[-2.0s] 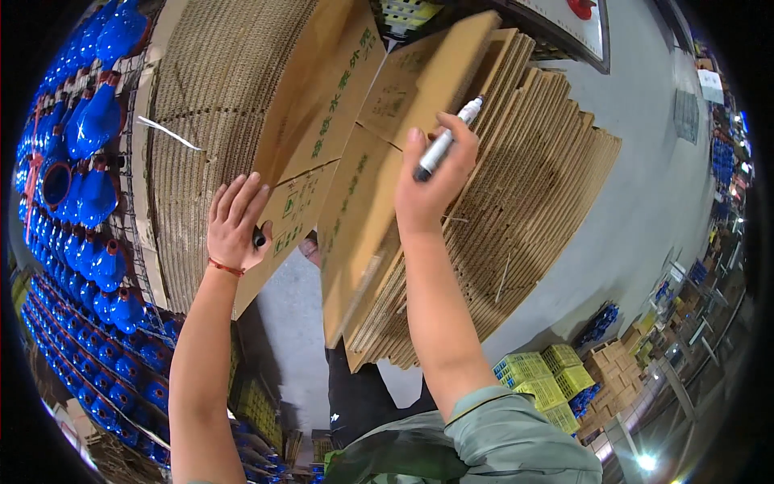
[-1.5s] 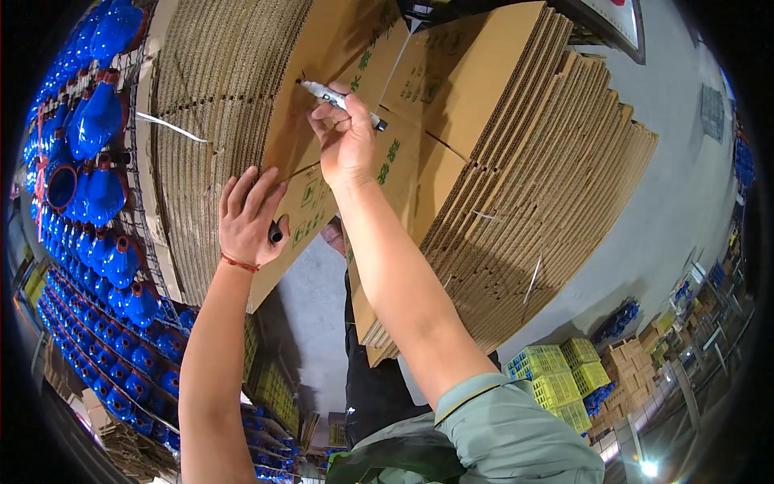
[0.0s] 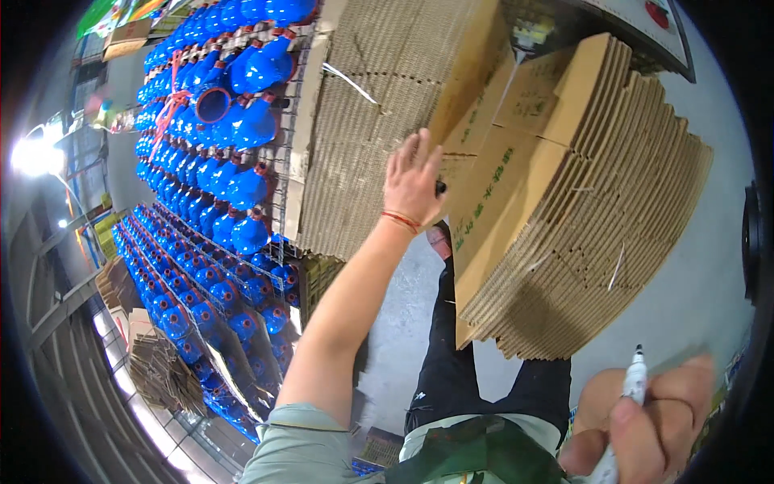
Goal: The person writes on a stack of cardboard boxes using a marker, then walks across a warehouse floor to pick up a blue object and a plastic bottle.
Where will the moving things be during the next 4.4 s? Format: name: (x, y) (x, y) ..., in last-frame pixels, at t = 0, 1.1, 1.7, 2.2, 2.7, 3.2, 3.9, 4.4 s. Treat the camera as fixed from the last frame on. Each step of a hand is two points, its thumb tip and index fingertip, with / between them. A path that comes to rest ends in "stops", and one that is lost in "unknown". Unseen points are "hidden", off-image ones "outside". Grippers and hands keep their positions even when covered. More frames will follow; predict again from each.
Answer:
white marker pen: (628, 405) (461, 99) (464, 70) (459, 96) (460, 105) (488, 86) (457, 91) (438, 66)
black marker cap: (439, 188) (379, 177) (373, 174) (378, 175) (377, 175) (371, 177) (380, 173) (382, 173)
flattened cardboard box: hidden (441, 125) (446, 131) (517, 128) (517, 128) hidden hidden hidden
flattened cardboard box: hidden hidden hidden (429, 122) (429, 122) (460, 139) (516, 133) (516, 133)
left hand: (438, 181)/(436, 146) (388, 165)/(388, 133) (384, 161)/(384, 133) (379, 160)/(381, 133) (380, 160)/(381, 132) (375, 162)/(377, 136) (378, 157)/(383, 134) (384, 161)/(387, 133)
right hand: (571, 439)/(623, 400) (466, 90)/(458, 86) (435, 71)/(461, 61) (465, 90)/(451, 82) (469, 92)/(458, 87) (472, 93)/(485, 76) (464, 84)/(453, 81) (405, 72)/(428, 59)

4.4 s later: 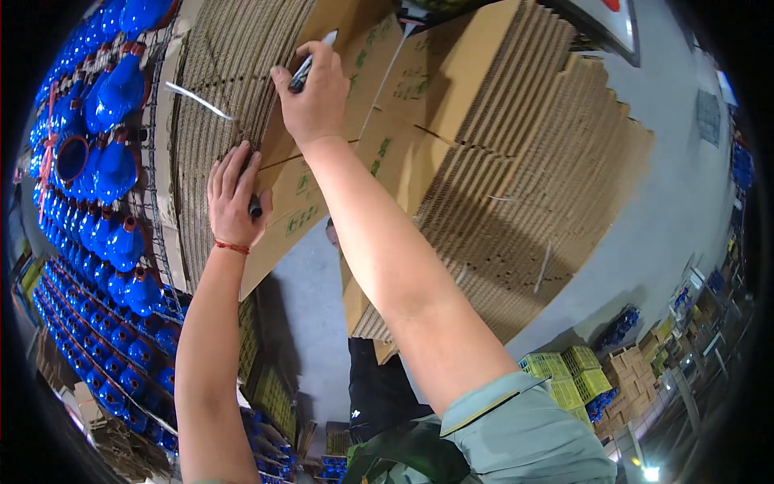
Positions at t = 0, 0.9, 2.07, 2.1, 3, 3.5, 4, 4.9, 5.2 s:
white marker pen: (312, 62) (323, 94) (330, 80) (326, 78) (293, 60) (315, 81) (319, 76) (335, 83) (297, 86)
black marker cap: (255, 208) (233, 222) (238, 218) (238, 217) (234, 220) (236, 221) (236, 221) (231, 220) (229, 223)
flattened cardboard box: (302, 145) (397, 129) hidden hidden hidden hidden hidden hidden hidden
flattened cardboard box: hidden hidden (283, 136) (283, 136) (283, 149) (388, 121) (388, 121) hidden hidden
left hand: (256, 190)/(254, 157) (236, 199)/(237, 168) (231, 200)/(234, 168) (233, 199)/(236, 167) (240, 201)/(236, 166) (244, 205)/(240, 173) (245, 205)/(240, 175) (230, 207)/(235, 176) (226, 209)/(232, 182)
right hand: (270, 76)/(300, 55) (330, 86)/(321, 79) (343, 77)/(330, 67) (334, 74)/(321, 65) (260, 75)/(290, 51) (319, 72)/(308, 62) (320, 70)/(309, 69) (339, 72)/(332, 59) (304, 74)/(290, 70)

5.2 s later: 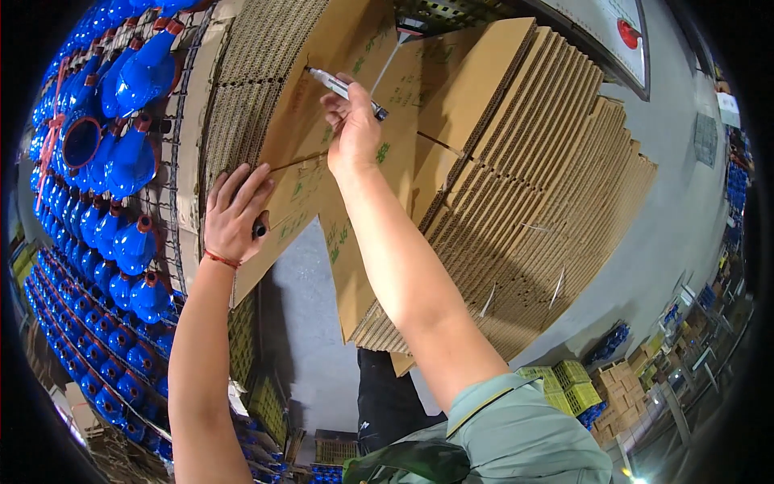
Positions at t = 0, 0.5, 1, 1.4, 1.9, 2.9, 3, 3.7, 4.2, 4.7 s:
white marker pen: (347, 93) (346, 61) (455, 98) (335, 94) (336, 59) (328, 92) (323, 95) (313, 55) (339, 74) (336, 74)
black marker cap: (259, 227) (252, 233) (248, 227) (252, 226) (250, 229) (247, 225) (245, 228) (235, 226) (242, 225) (244, 227)
flattened cardboard box: (308, 145) (308, 145) (394, 163) (407, 138) (407, 138) hidden hidden hidden hidden hidden
flattened cardboard box: hidden hidden hidden hidden hidden (288, 146) (288, 146) (285, 158) (394, 133) (394, 133)
left hand: (256, 213)/(266, 184) (254, 215)/(260, 179) (255, 210)/(256, 183) (252, 210)/(258, 184) (252, 211)/(257, 181) (246, 214)/(251, 186) (245, 216)/(251, 187) (244, 210)/(242, 172) (252, 211)/(249, 180) (251, 213)/(250, 184)
right hand: (357, 82)/(340, 75) (316, 54)/(330, 49) (403, 93)/(420, 76) (347, 80)/(325, 77) (305, 55)/(319, 50) (337, 81)/(319, 74) (338, 83)/(319, 76) (279, 65)/(305, 43) (347, 64)/(334, 55) (340, 68)/(326, 63)

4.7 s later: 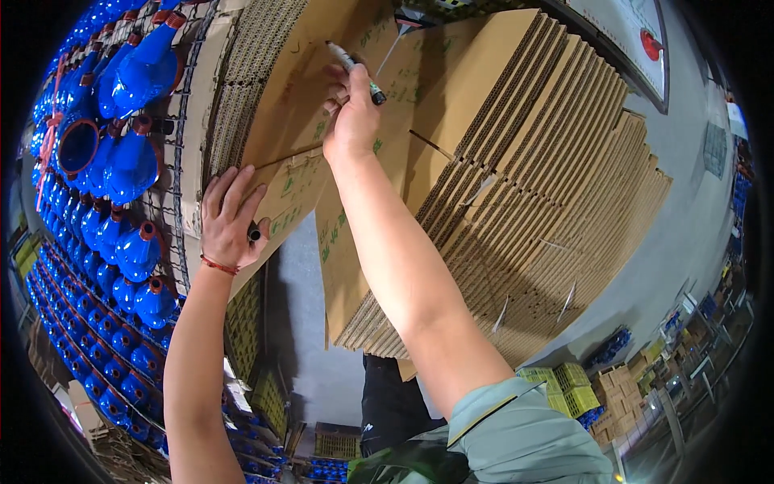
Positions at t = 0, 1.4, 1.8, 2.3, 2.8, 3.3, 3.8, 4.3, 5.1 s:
white marker pen: (356, 73) (324, 84) (331, 64) (439, 81) (326, 73) (293, 48) (422, 81) (380, 104) (330, 73)
black marker cap: (254, 232) (227, 227) (224, 229) (223, 228) (225, 229) (226, 226) (218, 233) (218, 232) (227, 225)
flattened cardboard box: hidden (282, 143) (282, 143) (372, 162) (394, 137) (394, 137) hidden hidden hidden
flattened cardboard box: hidden hidden hidden hidden (278, 145) (269, 150) (278, 154) (353, 163) (382, 134)
left hand: (262, 218)/(261, 187) (229, 210)/(240, 182) (230, 212)/(236, 180) (236, 213)/(237, 178) (231, 213)/(237, 179) (228, 211)/(237, 176) (237, 217)/(233, 176) (235, 218)/(232, 179) (233, 211)/(237, 179)
right hand: (361, 67)/(345, 59) (340, 70)/(317, 62) (313, 49)/(316, 43) (386, 80)/(416, 59) (339, 60)/(319, 53) (272, 47)/(291, 32) (381, 82)/(404, 62) (350, 116)/(365, 97) (324, 60)/(312, 60)

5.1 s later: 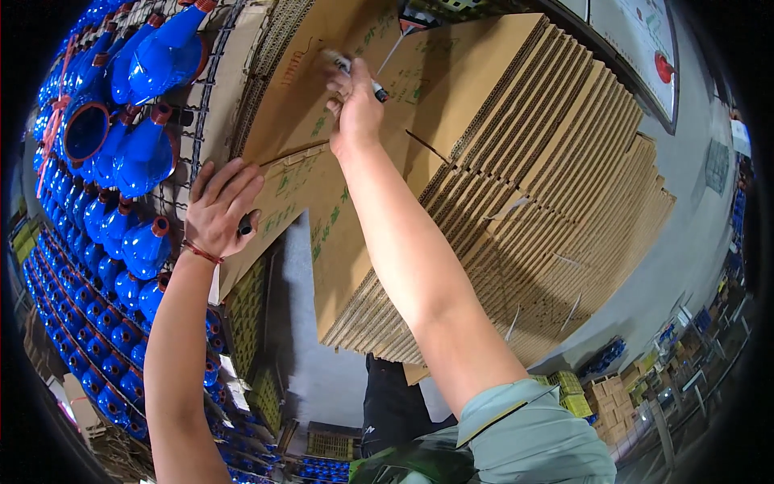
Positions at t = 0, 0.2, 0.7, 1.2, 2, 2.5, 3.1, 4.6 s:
white marker pen: (358, 76) (352, 57) (370, 57) (392, 84) (346, 65) (309, 28) (339, 47) (592, 293)
flattened cardboard box: (302, 139) (302, 139) (302, 139) (349, 170) (404, 137) (404, 137) hidden hidden
flattened cardboard box: hidden hidden hidden (288, 140) (288, 140) (288, 140) (394, 130) hidden
left hand: (250, 210)/(256, 178) (249, 209)/(256, 174) (256, 215)/(253, 172) (256, 220)/(253, 177) (254, 211)/(259, 178) (258, 210)/(261, 172) (247, 209)/(256, 179) (425, 368)/(423, 354)
right hand: (354, 63)/(340, 61) (320, 44)/(328, 34) (319, 66)/(356, 39) (365, 113)/(380, 66) (344, 50)/(327, 45) (286, 27)/(315, 6) (353, 37)/(334, 31) (592, 285)/(589, 272)

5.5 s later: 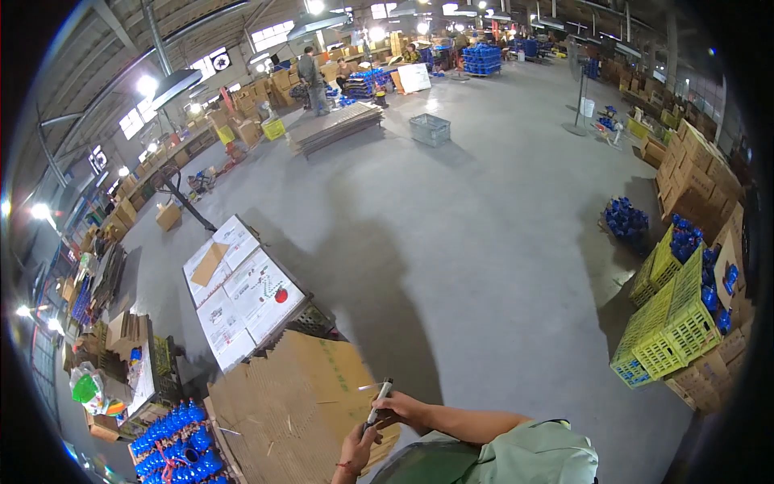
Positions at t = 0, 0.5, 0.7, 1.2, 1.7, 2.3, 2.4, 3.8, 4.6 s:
white marker pen: (379, 403) (439, 418) (451, 361) (459, 283) (383, 207) (302, 242) (299, 243) (220, 203) (165, 211)
black marker cap: (365, 428) (422, 443) (440, 390) hidden hidden hidden hidden hidden hidden
left hand: (372, 427)/(376, 430) (412, 422)/(437, 439) (427, 373)/(451, 389) (455, 297)/(445, 304) (379, 214)/(377, 221) (315, 241)/(314, 247) (312, 240)/(311, 246) (223, 199)/(226, 204) (165, 211)/(167, 215)
right hand: (373, 403)/(372, 408) (429, 430)/(428, 431) (443, 371)/(441, 373) (459, 271)/(459, 276) (382, 201)/(384, 204) (334, 155)/(334, 159) (326, 154)/(326, 158) (238, 166)/(239, 167) (157, 215)/(158, 217)

